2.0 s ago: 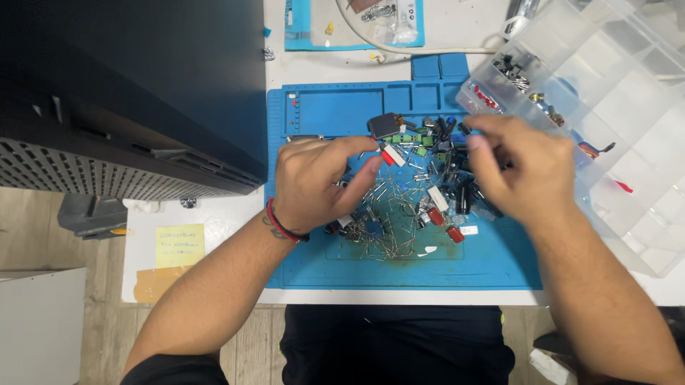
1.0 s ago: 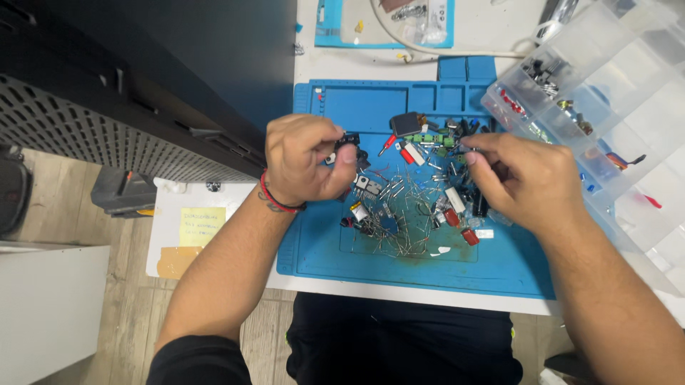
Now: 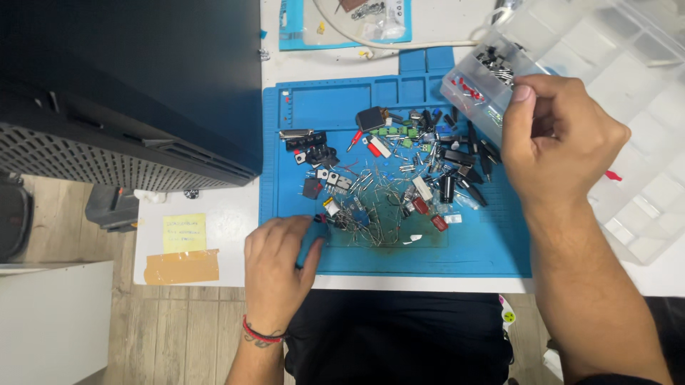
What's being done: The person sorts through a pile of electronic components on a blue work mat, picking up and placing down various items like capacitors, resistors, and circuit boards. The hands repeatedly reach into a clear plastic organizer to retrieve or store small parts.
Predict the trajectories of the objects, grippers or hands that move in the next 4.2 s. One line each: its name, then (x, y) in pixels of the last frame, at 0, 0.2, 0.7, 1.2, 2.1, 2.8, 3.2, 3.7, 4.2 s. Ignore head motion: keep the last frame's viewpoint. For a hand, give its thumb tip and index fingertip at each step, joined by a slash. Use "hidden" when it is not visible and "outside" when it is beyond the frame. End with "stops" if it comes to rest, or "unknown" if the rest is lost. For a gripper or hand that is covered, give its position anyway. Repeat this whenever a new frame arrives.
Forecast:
black multi-pin IC chip: hidden hidden hidden hidden hidden hidden hidden (358, 172) (389, 165)
small silver and yellow battery: (331, 206) (331, 206) (345, 197) (358, 179) (350, 169) (337, 171) (337, 171) (337, 171) hidden
left hand: (320, 241)/(311, 222) (335, 246)/(324, 211) (347, 225)/(346, 204) (363, 198)/(364, 181) (347, 199)/(343, 197) (323, 183)/(338, 165) (339, 184)/(341, 170) (356, 177)/(345, 174) (378, 170)/(382, 161)
right hand: (528, 85)/(520, 90) (529, 83)/(521, 91) (503, 95)/(499, 98) (457, 120)/(452, 125) (429, 144)/(424, 147) (431, 145)/(426, 148) (428, 147)/(422, 149) (411, 160)/(407, 155) (393, 164)/(386, 159)

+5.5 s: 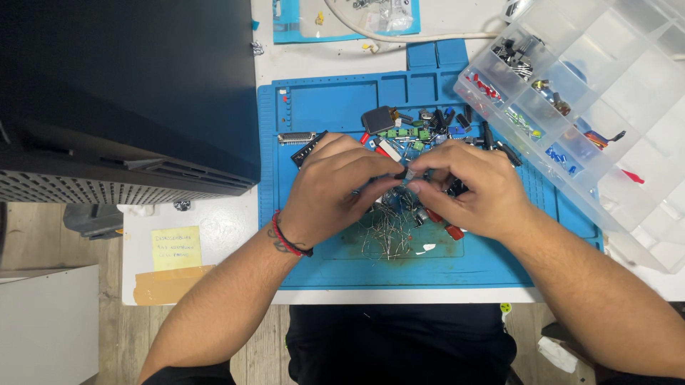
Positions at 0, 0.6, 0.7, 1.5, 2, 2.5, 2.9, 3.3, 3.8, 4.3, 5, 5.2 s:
black multi-pin IC chip: (408, 172) (408, 178) (407, 177) (405, 185) (409, 183) (409, 189) (406, 186) (405, 190) (419, 174) (541, 80) (521, 62) (517, 57)
left hand: (396, 179)/(405, 165) (398, 182)/(405, 176) (397, 183)/(405, 176) (402, 187)/(390, 194) (405, 192)/(410, 181) (405, 188)/(413, 178) (402, 191)/(407, 179) (402, 190)/(404, 185) (404, 189)/(407, 164) (405, 190)/(399, 179) (401, 188)/(397, 164) (400, 187)/(397, 165)
right hand: (417, 179)/(415, 169) (414, 176)/(413, 172) (411, 179)/(410, 178) (409, 187)/(411, 174) (417, 182)/(417, 168) (417, 183)/(416, 179) (413, 186)/(415, 177) (413, 182)/(408, 185) (423, 174)/(419, 173) (545, 76)/(554, 71) (579, 66)/(571, 38) (564, 77)/(562, 44)

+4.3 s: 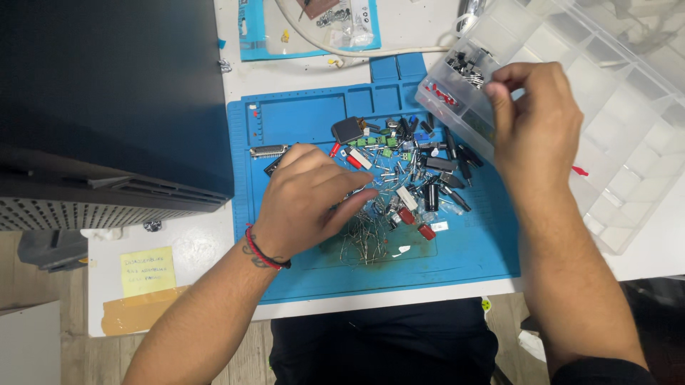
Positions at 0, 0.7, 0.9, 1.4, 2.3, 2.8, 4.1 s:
black multi-pin IC chip: (487, 88) (471, 72) (467, 68) (458, 60) (476, 49) stops
left hand: (375, 195)/(369, 184) (372, 193)/(367, 170) (371, 192)/(367, 171) (370, 191)/(366, 171) (370, 192)/(364, 173) (310, 146)/(301, 143) (350, 187)/(349, 180)
right hand: (494, 85)/(501, 80) (521, 75)/(511, 51) (510, 85)/(505, 56) (473, 66)/(469, 52) (532, 27)/(533, 9) (380, 162)/(373, 161) (368, 196)/(369, 182)

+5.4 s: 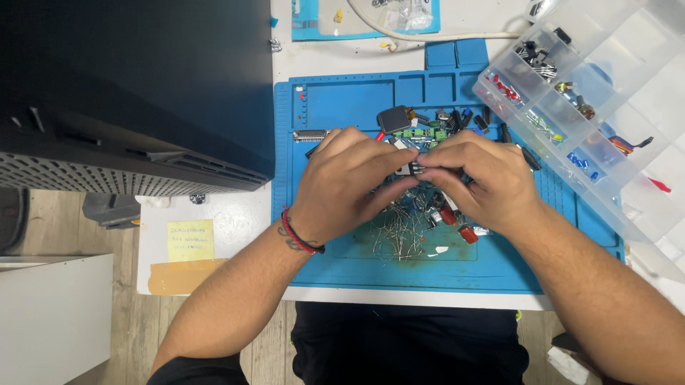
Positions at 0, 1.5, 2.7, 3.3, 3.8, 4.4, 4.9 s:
three-leg transistor with metal tab: (409, 169) (412, 167) (416, 171) (419, 155) stops
left hand: (416, 181)/(413, 155) (410, 174)/(412, 152) (410, 178)/(406, 143) (339, 180)/(322, 170) (326, 178)/(326, 173) (319, 176)/(336, 172) (324, 160)/(341, 160)
right hand: (422, 174)/(425, 159) (424, 169)/(424, 155) (421, 166)/(424, 168) (428, 158)/(441, 164) (431, 157)/(436, 159) stops

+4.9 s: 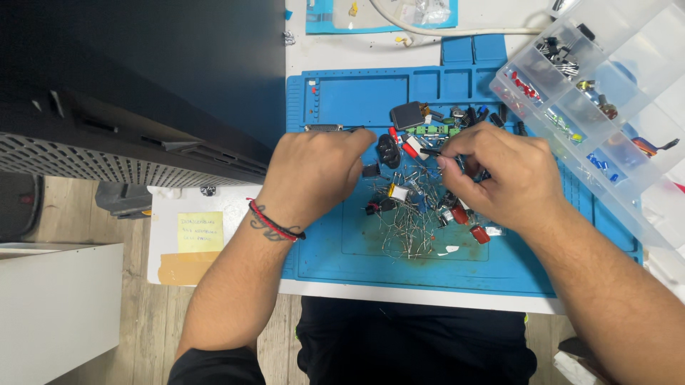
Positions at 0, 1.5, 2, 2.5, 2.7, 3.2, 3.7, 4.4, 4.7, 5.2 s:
three-leg transistor with metal tab: (431, 153) (434, 155) (433, 160) (429, 159) (430, 156) (610, 41) hidden hidden hidden hidden
three-leg transistor with metal tab: hidden (422, 157) (428, 160) (424, 160) (426, 156) (608, 39) hidden hidden hidden hidden
left hand: (337, 155)/(354, 155) (418, 163)/(426, 143) (416, 162)/(422, 151) (417, 163)/(417, 162) (417, 159)/(421, 144) (418, 162)/(416, 144) (419, 166)/(416, 150) (378, 128)/(376, 129) (366, 170)/(348, 174) (339, 166)/(330, 180)
right hand: (443, 155)/(451, 156) (443, 153)/(443, 151) (442, 156)/(443, 163) (440, 163)/(442, 161) (445, 162)/(450, 165) (618, 64)/(619, 69) (672, 26)/outside (466, 134)/(464, 118) (463, 137)/(460, 127) (460, 142)/(453, 143)

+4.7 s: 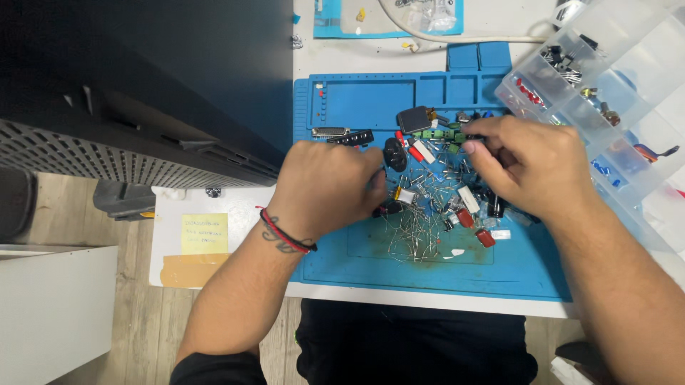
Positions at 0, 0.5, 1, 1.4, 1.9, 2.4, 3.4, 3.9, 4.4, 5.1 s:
three-leg transistor with metal tab: hidden (360, 177) (360, 177) (360, 177) hidden hidden (433, 186) (439, 168) (437, 168) (441, 165)
left hand: (375, 173)/(357, 176) (346, 169)/(337, 182) (324, 175)/(337, 186) (331, 171)/(340, 179) (344, 176)/(349, 181) (336, 176)/(347, 183) (425, 186)/(423, 184) (437, 181)/(434, 168) (431, 182)/(437, 160) (430, 170)/(447, 161)
right hand: (471, 141)/(469, 131) (468, 146)/(461, 146) (467, 145)/(460, 145) (468, 145)/(460, 147) (470, 146)/(464, 148) (468, 148)/(462, 149) (469, 151)/(464, 150) (452, 171)/(451, 155) (457, 165)/(449, 156) (452, 160)/(444, 152)

